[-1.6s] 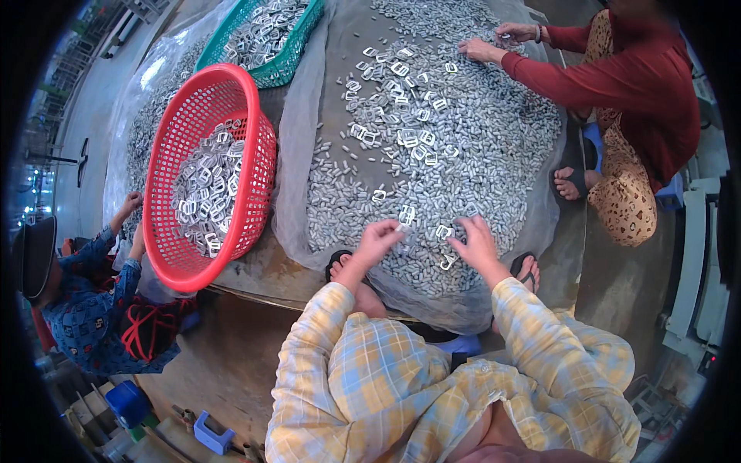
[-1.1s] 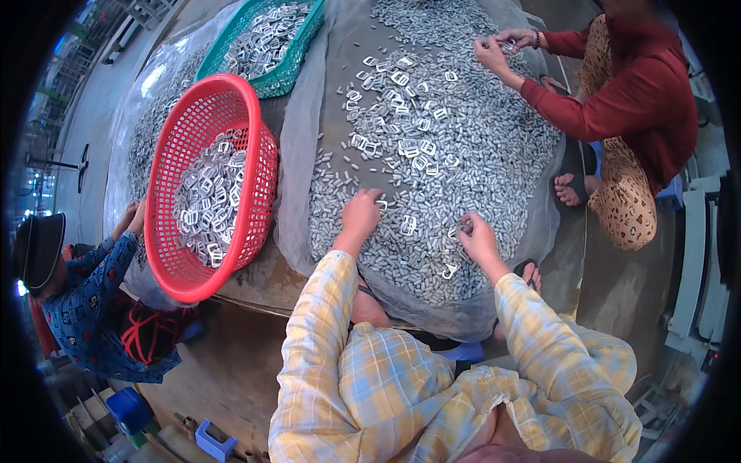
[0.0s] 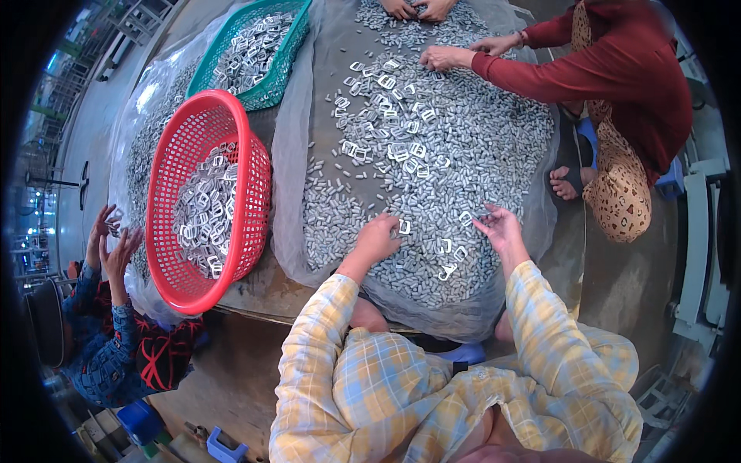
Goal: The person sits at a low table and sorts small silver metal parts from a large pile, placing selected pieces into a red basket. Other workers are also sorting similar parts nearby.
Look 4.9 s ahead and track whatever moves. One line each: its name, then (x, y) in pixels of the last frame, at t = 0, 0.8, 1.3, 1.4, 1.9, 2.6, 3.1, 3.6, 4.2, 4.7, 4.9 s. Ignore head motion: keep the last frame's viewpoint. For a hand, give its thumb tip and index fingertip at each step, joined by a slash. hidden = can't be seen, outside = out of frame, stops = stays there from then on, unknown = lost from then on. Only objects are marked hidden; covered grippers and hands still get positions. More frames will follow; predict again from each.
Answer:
left hand: (397, 239)/(393, 229) (396, 236)/(391, 226) (409, 273)/(418, 260) (409, 275)/(417, 261) (262, 203)/(243, 193) (402, 235)/(396, 231) (394, 266)/(394, 253) (399, 269)/(399, 259) (394, 265)/(398, 253) (400, 247)/(396, 250) (397, 242)/(393, 247)
right hand: (492, 210)/(486, 204) (473, 214)/(478, 211) (488, 228)/(487, 223) (481, 233)/(477, 225) (459, 258)/(467, 246) (445, 253)/(449, 234) (440, 260)/(445, 240) (456, 247)/(467, 241) (446, 285)/(450, 261) (450, 263)/(454, 253) (455, 245)/(459, 242)

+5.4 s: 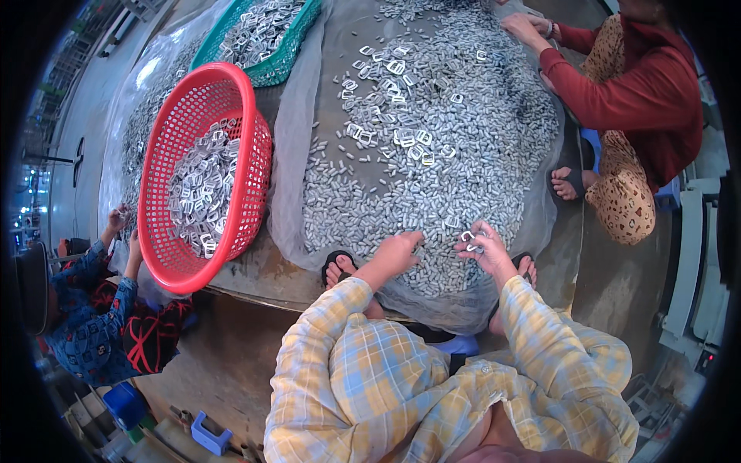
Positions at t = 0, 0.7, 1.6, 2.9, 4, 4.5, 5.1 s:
small bunch of silver buckles: (469, 241) (459, 221) (467, 225) hidden (479, 217) (472, 218) hidden
left hand: (417, 257)/(419, 239) (413, 229)/(408, 220) (407, 218)/(407, 217) (235, 154)/(190, 146) (403, 240)/(403, 225) (395, 212)/(388, 193) (387, 222)/(388, 211)
right hand: (473, 241)/(471, 234) (454, 224)/(461, 216) (450, 228)/(462, 231) (455, 263)/(456, 250) (468, 221)/(468, 211) (456, 221)/(459, 215) (372, 146)/(385, 116)

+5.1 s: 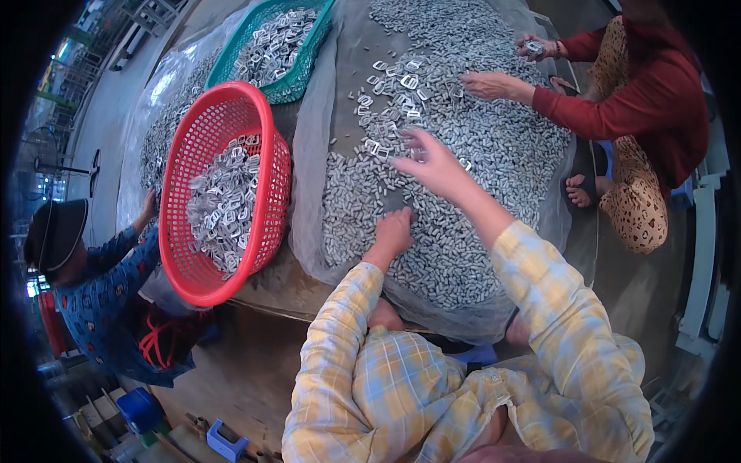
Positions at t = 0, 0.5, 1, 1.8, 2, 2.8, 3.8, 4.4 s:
left hand: (407, 234)/(408, 224) (421, 239)/(421, 225) (330, 189)/(330, 185) (387, 224)/(393, 208) (406, 216)/(412, 193) (452, 238)/(459, 214) (437, 210)/(437, 194) (414, 188)/(410, 178)
right hand: (391, 164)/(402, 132) (445, 239)/(437, 212) (464, 251)/(463, 233) (502, 240)/(516, 227) (497, 208)/(516, 191) (480, 237)/(489, 216) (482, 213)/(485, 205) (458, 221)/(463, 216)

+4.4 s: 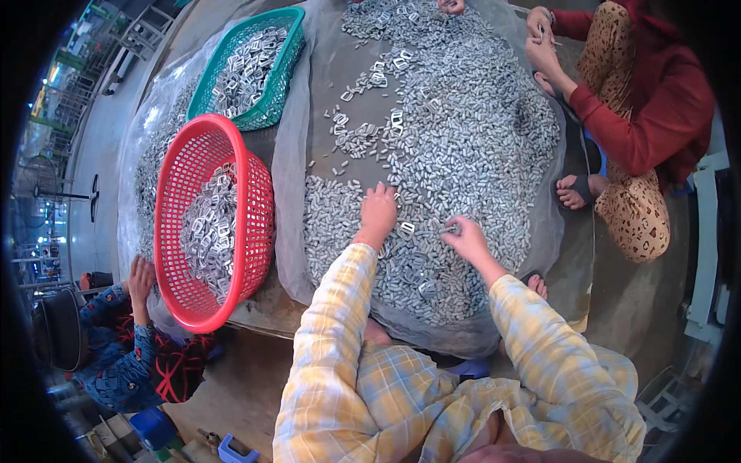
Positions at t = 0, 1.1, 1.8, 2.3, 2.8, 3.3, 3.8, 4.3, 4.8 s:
silver metal buckle: hidden (377, 255) (421, 259) (421, 259) (433, 247) (449, 248) (458, 258) hidden hidden
handful of silver buckles: hidden hidden hidden hidden hidden hidden hidden (449, 276) (435, 266)
left hand: (398, 205)/(393, 195) (373, 249)/(373, 235) (398, 250)/(392, 246) (412, 282)/(405, 275) (377, 254)/(368, 257) (394, 268)/(388, 266) (294, 235)/(284, 235) (427, 290)/(419, 280) (417, 284)/(412, 271)
right hand: (443, 236)/(449, 231) (429, 235)/(436, 234) (428, 228)/(428, 229) (427, 248)/(427, 240) (432, 248)/(444, 250) (448, 254)/(456, 252) (451, 267)/(454, 261) (452, 286)/(450, 271) (436, 274)/(438, 263)

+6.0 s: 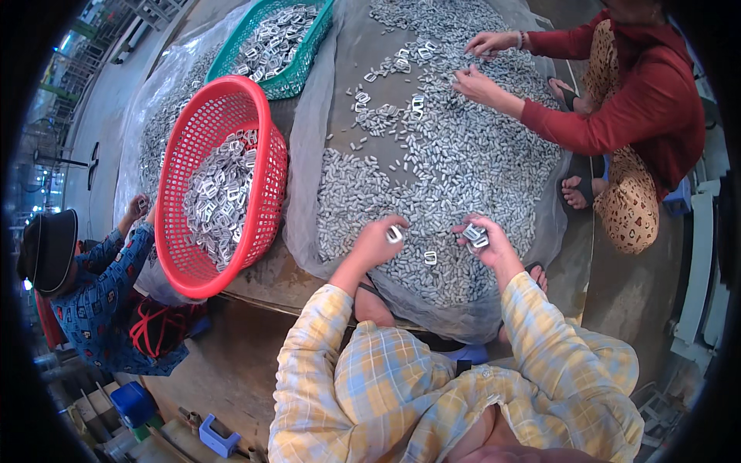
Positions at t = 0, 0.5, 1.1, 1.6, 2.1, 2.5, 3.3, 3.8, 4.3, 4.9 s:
handful of silver buckles: (475, 235) (470, 237) (423, 249) (283, 182) hidden hidden hidden hidden hidden hidden
silver metal buckle: (430, 257) (406, 246) hidden hidden hidden hidden hidden hidden hidden hidden
left hand: (399, 242)/(405, 226) (406, 255)/(407, 239) (432, 269)/(432, 225) (296, 186)/(281, 163) (435, 221)/(448, 203) (428, 240)/(429, 222) (372, 222)/(376, 210) (351, 124)/(337, 108) (399, 118)/(385, 108) (424, 197)/(429, 194)
right hand: (474, 219)/(465, 217) (474, 220)/(454, 218) (424, 233)/(415, 232) (438, 228)/(443, 210) (453, 249)/(460, 239) (456, 253)/(462, 241) (456, 252)/(462, 241) (454, 253)/(461, 240) (450, 255)/(458, 246) (454, 204)/(446, 205)

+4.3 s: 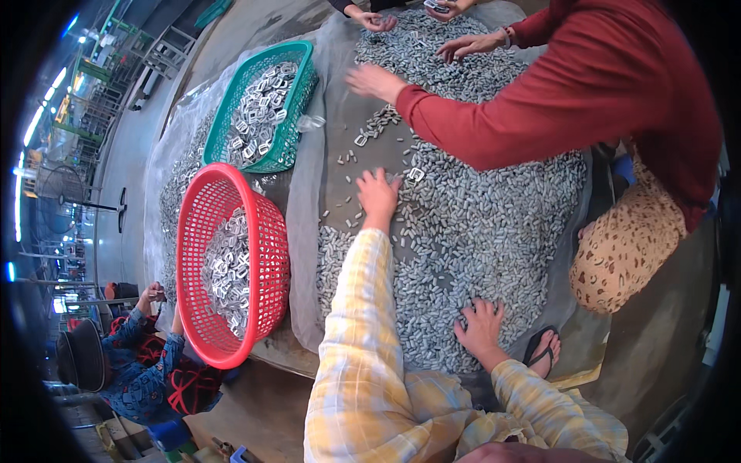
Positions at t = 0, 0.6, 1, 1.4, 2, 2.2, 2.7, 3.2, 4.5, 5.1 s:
bunch of silver buckles: hidden (428, 286) (424, 295) (425, 303) (474, 297) (447, 297) (460, 285) (426, 294) hidden hidden
left hand: (399, 181)/(383, 171) (422, 277)/(428, 273) (413, 287)/(418, 285) (425, 309)/(422, 300) (395, 288)/(394, 274) (404, 292)/(400, 277) (431, 281)/(435, 271) (414, 287)/(425, 283) (388, 202)/(385, 182) (423, 228)/(434, 208)
right hand: (456, 325)/(465, 314) (455, 280)/(448, 279) (446, 289)/(436, 293) (427, 314)/(430, 311) (472, 287)/(468, 286) (444, 306)/(452, 290) (453, 295)/(465, 280) (421, 304)/(429, 286) (514, 272)/(533, 254) (459, 227)/(461, 215)

